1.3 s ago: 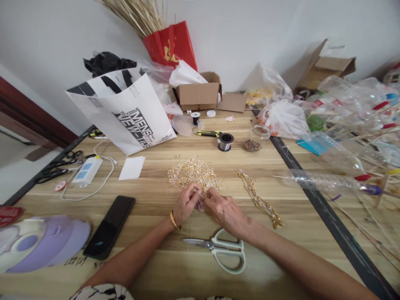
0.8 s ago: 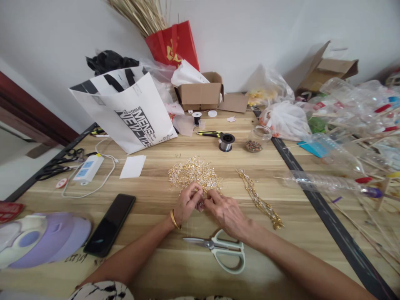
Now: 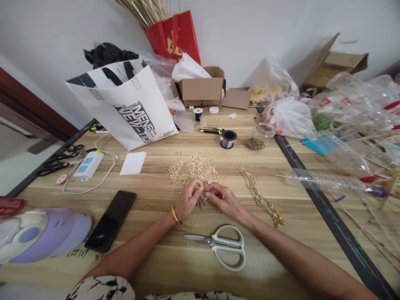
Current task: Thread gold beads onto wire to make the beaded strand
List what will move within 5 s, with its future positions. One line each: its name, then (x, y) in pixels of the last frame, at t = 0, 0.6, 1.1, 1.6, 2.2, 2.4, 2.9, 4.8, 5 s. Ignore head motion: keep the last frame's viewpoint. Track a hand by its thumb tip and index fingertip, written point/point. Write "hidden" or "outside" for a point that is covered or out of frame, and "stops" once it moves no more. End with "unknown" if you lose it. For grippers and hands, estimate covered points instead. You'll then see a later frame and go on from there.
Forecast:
left hand: (205, 187)/(203, 191) (208, 189)/(208, 193) (212, 198)/(210, 197) (213, 195)/(211, 197) (212, 194)/(212, 195) (209, 190)/(209, 197) (213, 196)/(209, 198) (210, 192)/(206, 196) (208, 188)/(204, 193)
right hand: (206, 194)/(205, 196) (209, 190)/(208, 194) (210, 187)/(210, 191) (209, 189)/(208, 194) (212, 188)/(211, 191) (211, 188)/(210, 192) (211, 189)/(210, 193) (218, 179)/(215, 179) (217, 184)/(213, 177)

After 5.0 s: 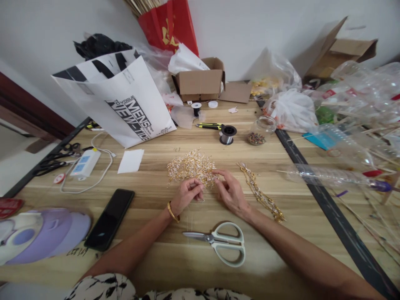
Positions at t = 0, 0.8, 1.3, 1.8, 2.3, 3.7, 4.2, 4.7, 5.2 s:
left hand: (207, 186)/(203, 190) (208, 188)/(204, 191) (206, 185)/(204, 192) (206, 185)/(204, 192) (208, 188)/(204, 195) (208, 192)/(205, 198) (211, 198)/(207, 203) (209, 189)/(209, 195) (213, 198)/(208, 199)
right hand: (216, 181)/(212, 174) (209, 191)/(205, 191) (211, 190)/(209, 192) (212, 188)/(210, 189) (212, 188)/(210, 189) (209, 191)/(207, 191) (209, 191)/(207, 194) (213, 183)/(213, 188) (210, 189)/(210, 193)

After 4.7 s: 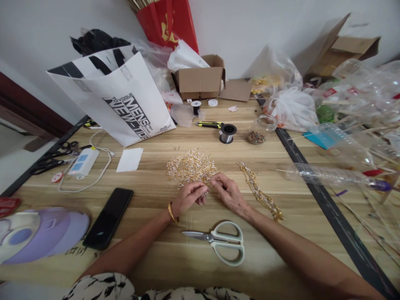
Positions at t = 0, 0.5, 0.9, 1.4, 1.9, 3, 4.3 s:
thin wire strand with beads: (204, 196) (205, 196) (203, 199) (203, 199) (200, 196) (210, 195) (192, 205)
left hand: (208, 188)/(208, 195) (212, 198)/(208, 198) (209, 192)/(206, 195) (208, 190)/(204, 195) (205, 186)/(201, 191) (207, 191)/(206, 195) (187, 211)/(189, 208)
right hand: (212, 183)/(212, 187) (209, 188)/(209, 193) (209, 187)/(209, 191) (214, 180)/(214, 186) (210, 193)/(206, 190) (207, 190)/(207, 189) (204, 201)/(203, 205)

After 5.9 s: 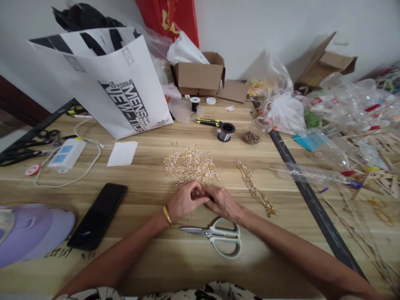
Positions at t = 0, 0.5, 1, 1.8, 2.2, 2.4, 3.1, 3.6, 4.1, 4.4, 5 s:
thin wire strand with beads: (201, 197) (201, 197) (200, 197) (193, 208) (192, 210) (191, 208) (191, 204) stops
left hand: (208, 198)/(201, 195) (203, 196)/(200, 201) (202, 191)/(199, 197) (208, 193)/(210, 197) (216, 193)/(216, 194) (217, 193)/(217, 192) (223, 187)/(219, 189) (206, 183)/(203, 180) (203, 182)/(202, 181) stops
right hand: (203, 199)/(201, 199) (204, 200)/(203, 200) (206, 199)/(204, 201) (205, 210)/(199, 208) (204, 210)/(202, 211) (203, 211)/(203, 212) (203, 210)/(200, 211) (206, 203)/(204, 205) (206, 200)/(205, 202) stops

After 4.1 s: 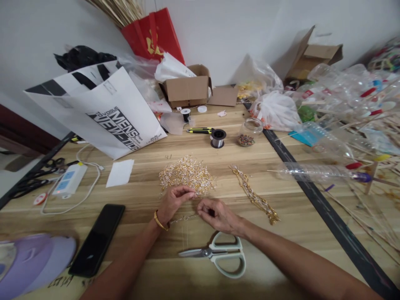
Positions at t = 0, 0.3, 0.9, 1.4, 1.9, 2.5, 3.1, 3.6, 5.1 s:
thin wire strand with beads: (184, 217) (186, 217) (187, 217) (187, 217) (189, 218) (190, 216) (192, 215) (191, 215) (194, 209)
left hand: (195, 194)/(195, 194) (196, 196)/(194, 193) (196, 197)/(194, 195) (197, 198)/(195, 195) (197, 198)/(196, 197) (199, 199)/(196, 199) (200, 201)/(197, 201) stops
right hand: (200, 213)/(199, 216) (200, 212)/(200, 215) (200, 212)/(200, 213) (199, 210)/(201, 213) (200, 209)/(201, 212) (204, 208)/(204, 211) (205, 207)/(206, 212) (205, 207)/(206, 212) (204, 205)/(204, 210)

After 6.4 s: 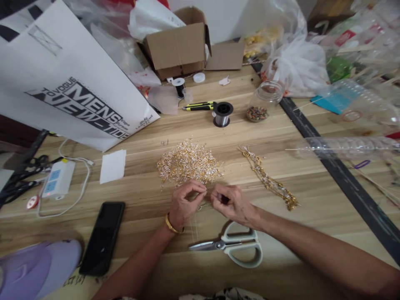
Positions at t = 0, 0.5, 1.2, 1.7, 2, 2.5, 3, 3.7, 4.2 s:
left hand: (206, 192)/(206, 195) (207, 194)/(208, 196) (208, 194)/(209, 196) (207, 193)/(206, 190) (207, 194)/(208, 187) (207, 193)/(208, 188) (206, 191)/(208, 193) (207, 192)/(203, 187) (209, 193)/(205, 188)
right hand: (214, 199)/(215, 205) (214, 199)/(215, 205) (213, 199)/(215, 206) (213, 201)/(215, 207) (213, 201)/(215, 206) (210, 197)/(213, 202) (209, 197)/(212, 202) (211, 191)/(209, 191) (208, 197)/(210, 200)

